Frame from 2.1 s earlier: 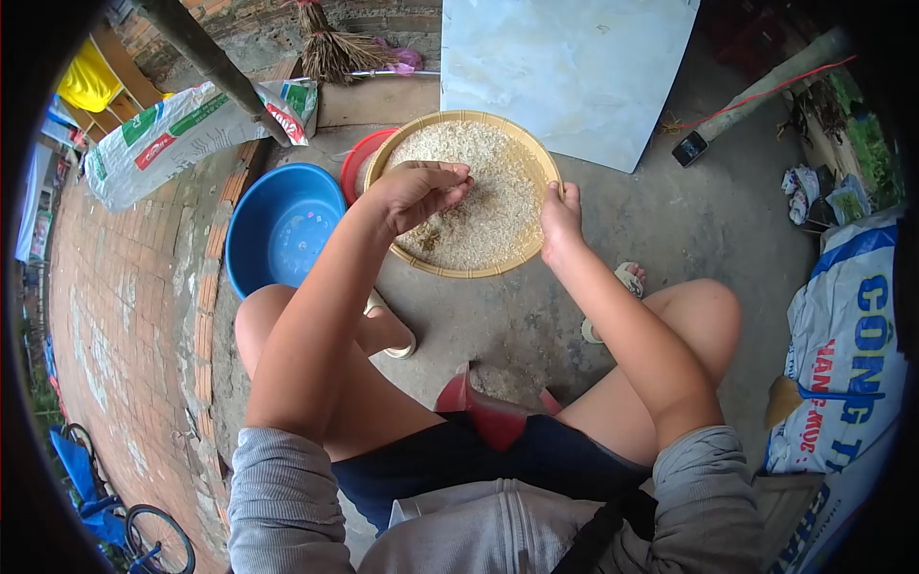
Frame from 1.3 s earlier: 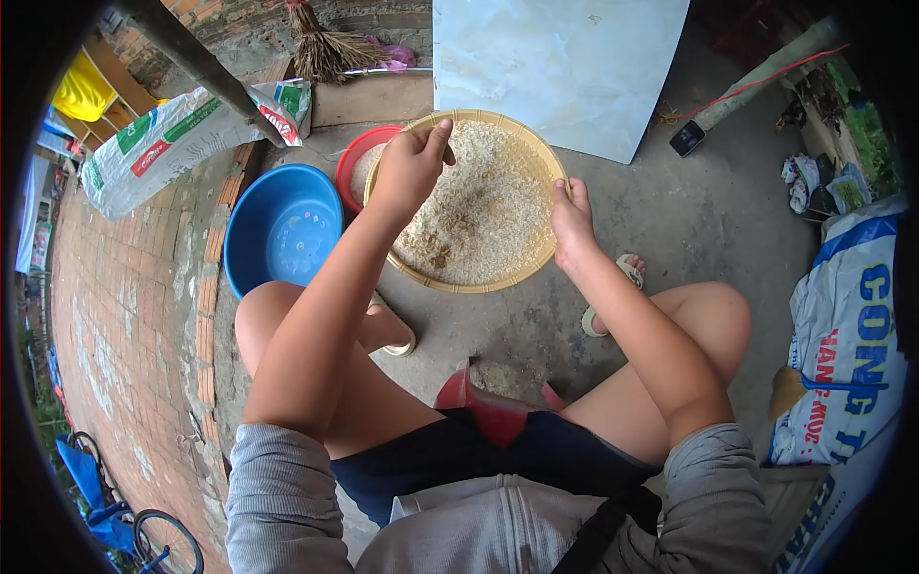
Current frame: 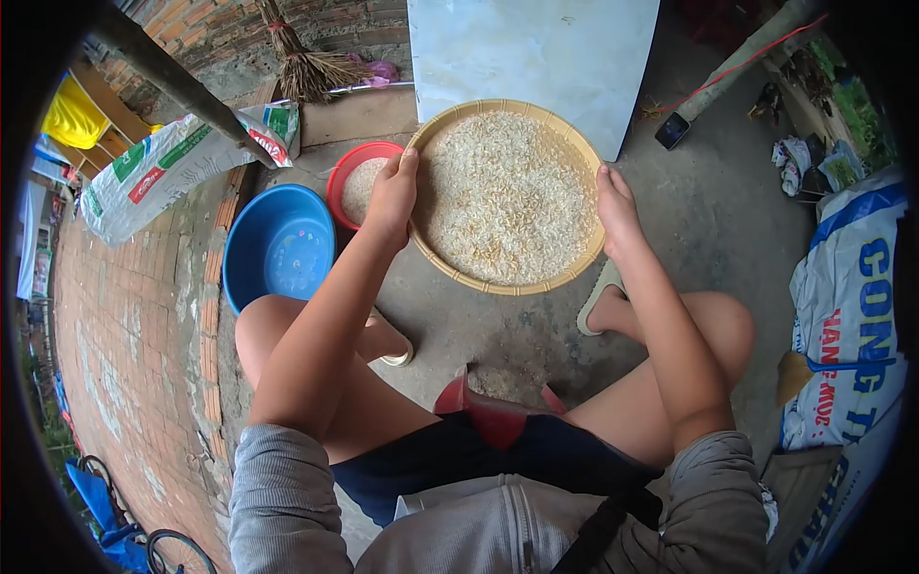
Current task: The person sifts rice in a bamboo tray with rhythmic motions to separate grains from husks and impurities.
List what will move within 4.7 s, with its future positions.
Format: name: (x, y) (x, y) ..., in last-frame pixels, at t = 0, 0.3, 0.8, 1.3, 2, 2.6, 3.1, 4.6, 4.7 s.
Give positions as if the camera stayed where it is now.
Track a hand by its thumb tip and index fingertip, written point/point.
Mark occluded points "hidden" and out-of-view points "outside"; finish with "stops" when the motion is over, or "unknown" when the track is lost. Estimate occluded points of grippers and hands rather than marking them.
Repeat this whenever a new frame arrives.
round woven bamboo tray with rice: (504, 197) (502, 202) (506, 189) (519, 182) (514, 187) (509, 191) (506, 176) (493, 189) (497, 190)
left hand: (413, 146)/(424, 151) (411, 160)/(416, 163) (403, 148)/(419, 148) (409, 140)/(427, 143) (406, 149)/(420, 144) (402, 147)/(416, 149) (391, 146)/(409, 151) (380, 142)/(398, 145) (388, 141)/(410, 144)
right hand: (602, 168)/(583, 170) (599, 168)/(580, 173) (617, 156)/(597, 152) (639, 166)/(617, 165) (629, 160)/(606, 162) (624, 157)/(603, 163) (626, 158)/(603, 154) (608, 162)/(584, 159) (610, 164)/(586, 163)

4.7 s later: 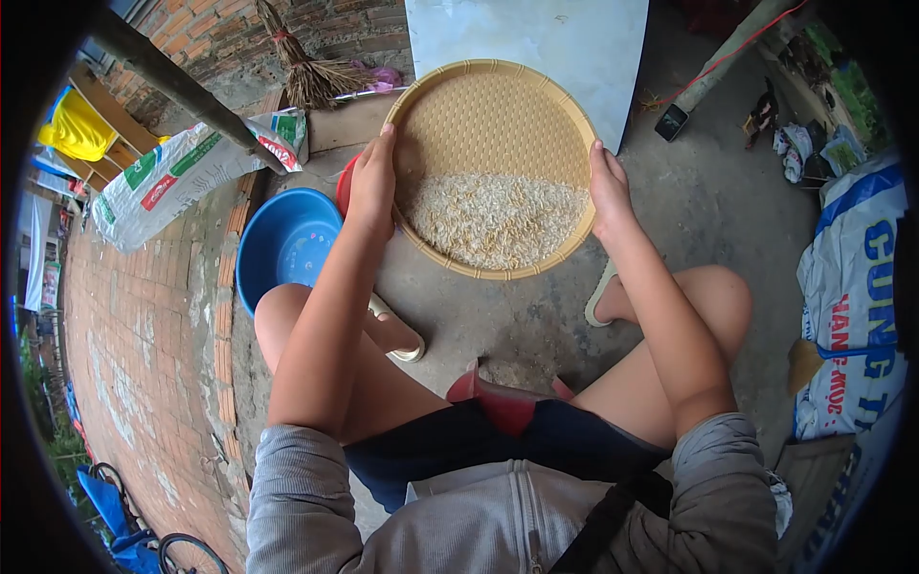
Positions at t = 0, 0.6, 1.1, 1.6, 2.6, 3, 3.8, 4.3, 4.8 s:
round woven bamboo tray with rice: (490, 169) (508, 146) (500, 163) (514, 228) (499, 158) (503, 161) (490, 149) (499, 168) (504, 147)
left hand: (386, 127)/(407, 131) (401, 134)/(433, 129) (392, 130)/(411, 129) (441, 144)/(448, 157) (391, 126)/(424, 127) (393, 140)/(412, 135) (369, 141)/(385, 123) (394, 145)/(404, 136) (384, 137)/(397, 122)
right hand: (597, 141)/(574, 143) (607, 170)/(585, 166) (608, 144)/(575, 141) (588, 144)/(565, 154) (603, 138)/(582, 135) (608, 136)/(587, 136) (609, 135)/(588, 133) (607, 145)/(588, 146) (625, 133)/(603, 132)

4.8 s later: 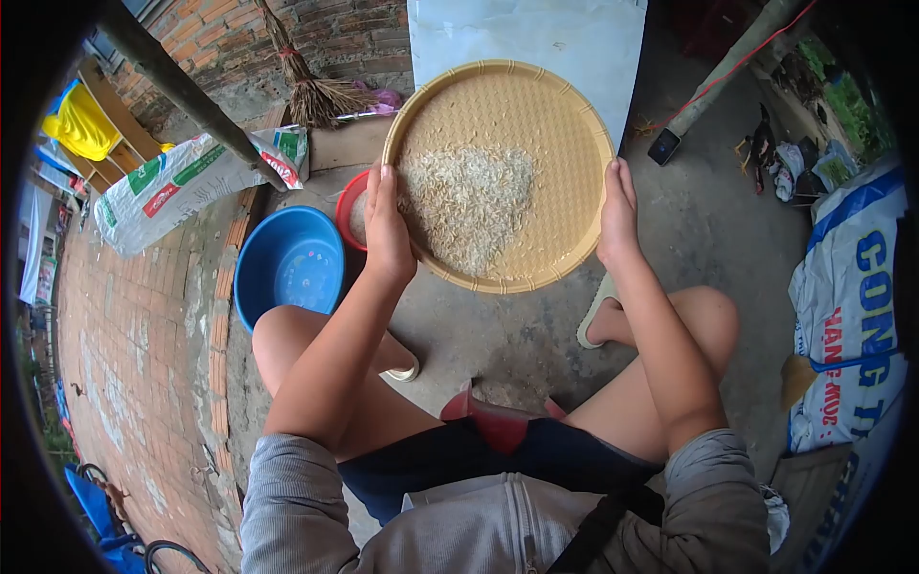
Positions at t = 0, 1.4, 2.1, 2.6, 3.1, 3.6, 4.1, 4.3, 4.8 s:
round woven bamboo tray with rice: (498, 177) (499, 184) (497, 199) (496, 187) (491, 218) (486, 208) (487, 198) (487, 204) (495, 191)
left hand: (386, 165)/(399, 150) (395, 164)/(408, 157) (411, 171)/(435, 176) (423, 175)/(439, 174) (388, 152)/(427, 161) (386, 162)/(422, 164) (387, 160)/(405, 143) (392, 164)/(408, 148) (393, 158)/(407, 139)
right hand: (614, 162)/(593, 161) (612, 174)/(592, 168) (592, 185)/(569, 187) (591, 202)/(568, 200) (595, 161)/(564, 168) (585, 175)/(566, 177) (594, 180)/(573, 179) (588, 182)/(570, 183) (606, 179)/(585, 172)

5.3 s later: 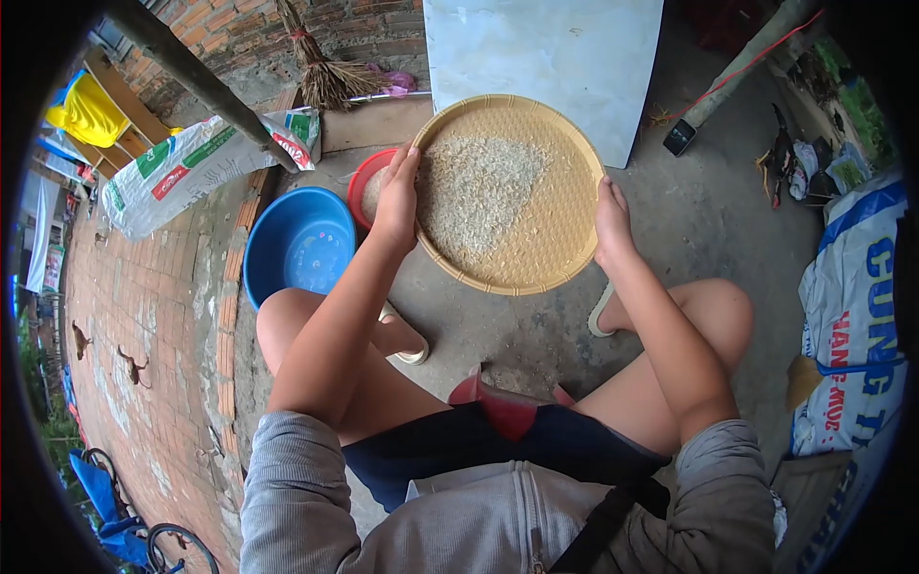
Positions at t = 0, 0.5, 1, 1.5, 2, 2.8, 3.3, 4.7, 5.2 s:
round woven bamboo tray with rice: (507, 194) (508, 176) (510, 191) (508, 186) (530, 198) (545, 207) (544, 199) (536, 209) (536, 205)
left hand: (415, 147)/(427, 137) (417, 145)/(423, 132) (430, 156)/(423, 146) (433, 158)/(427, 155) (464, 164)/(451, 158) (489, 194)/(464, 158) (498, 225)/(469, 139) (452, 181)/(447, 146) (482, 182)/(443, 136)
right hand: (608, 177)/(589, 179) (622, 157)/(601, 155) (613, 170)/(593, 173) (613, 164)/(593, 165) (629, 192)/(611, 191) (607, 206)/(616, 200) (576, 206)/(639, 170) (613, 199)/(611, 170) (599, 195)/(612, 164)

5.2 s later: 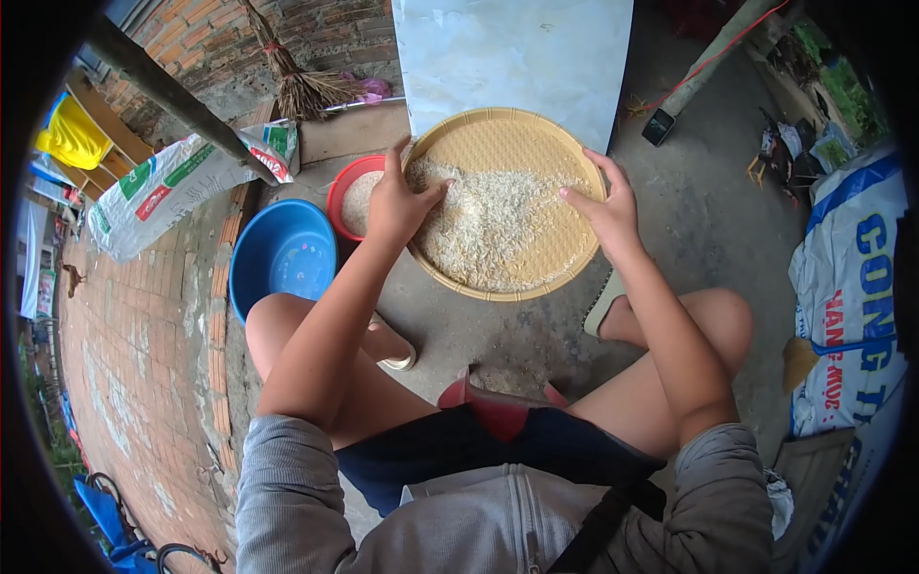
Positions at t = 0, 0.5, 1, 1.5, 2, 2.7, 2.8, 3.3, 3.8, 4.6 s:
round woven bamboo tray with rice: (504, 202) (496, 200) (495, 194) (485, 203) (470, 209) (469, 211) (472, 208) (492, 180) (516, 153) (513, 177)
small steel bowl: hidden hidden hidden hidden hidden hidden hidden hidden (416, 157) (436, 173)
left hand: (448, 183)/(407, 140) (418, 161)/(403, 152) (424, 154)/(402, 128) (515, 212)/(491, 165) (554, 209)/(561, 170) (477, 138)/(474, 105) (466, 125)/(465, 111) (399, 117)/(418, 134) (341, 118)/(332, 133) (425, 175)/(433, 175)
right hand: (569, 188)/(581, 156) (592, 166)/(563, 167) (591, 173)/(566, 172) (584, 184)/(559, 179) (571, 187)/(549, 178) (570, 180)/(546, 181) (570, 180)/(546, 181) (580, 165)/(560, 163) (601, 150)/(583, 146) (576, 170)/(568, 177)

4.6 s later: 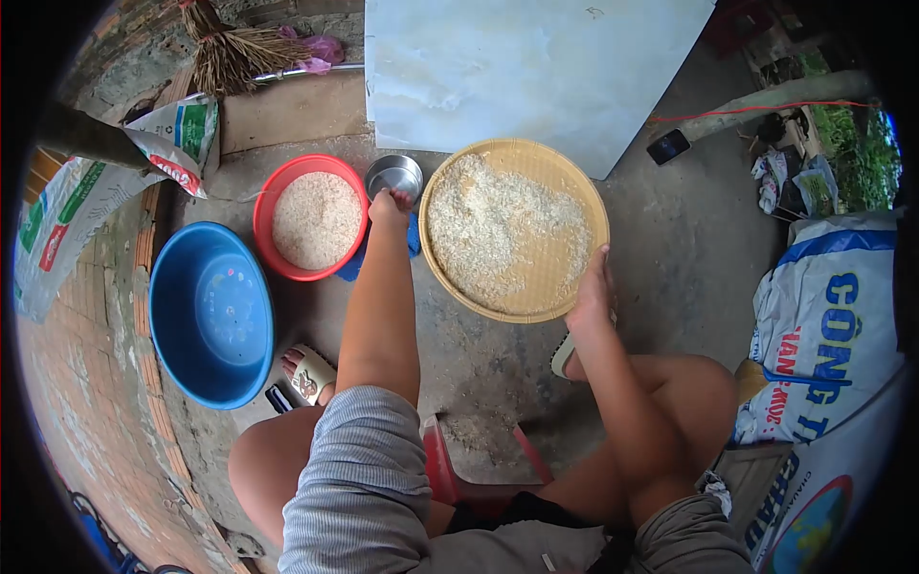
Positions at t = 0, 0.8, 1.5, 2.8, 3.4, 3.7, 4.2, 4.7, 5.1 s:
round woven bamboo tray with rice: (514, 230) (532, 234) (518, 249) (516, 406) (458, 442) (555, 369) (604, 363) (582, 370) (537, 382)
small steel bowl: (393, 179) (434, 202) hidden hidden hidden hidden hidden hidden hidden
left hand: (380, 186)/(392, 188) (441, 234)/(445, 231) (436, 149)/(474, 163) (239, 365)/(288, 324) (195, 307)/(248, 287) (321, 344)/(348, 280) (439, 339)/(457, 311) (426, 374)/(461, 342) (354, 378)/(389, 334)
right hand: (607, 247)/(587, 241) (610, 268)/(595, 265) (616, 277)/(599, 270) (731, 334)/(701, 295) (661, 446)/(643, 398) (705, 332)/(686, 309) (740, 325)/(726, 300) (717, 311)/(732, 271) (666, 373)/(663, 347)

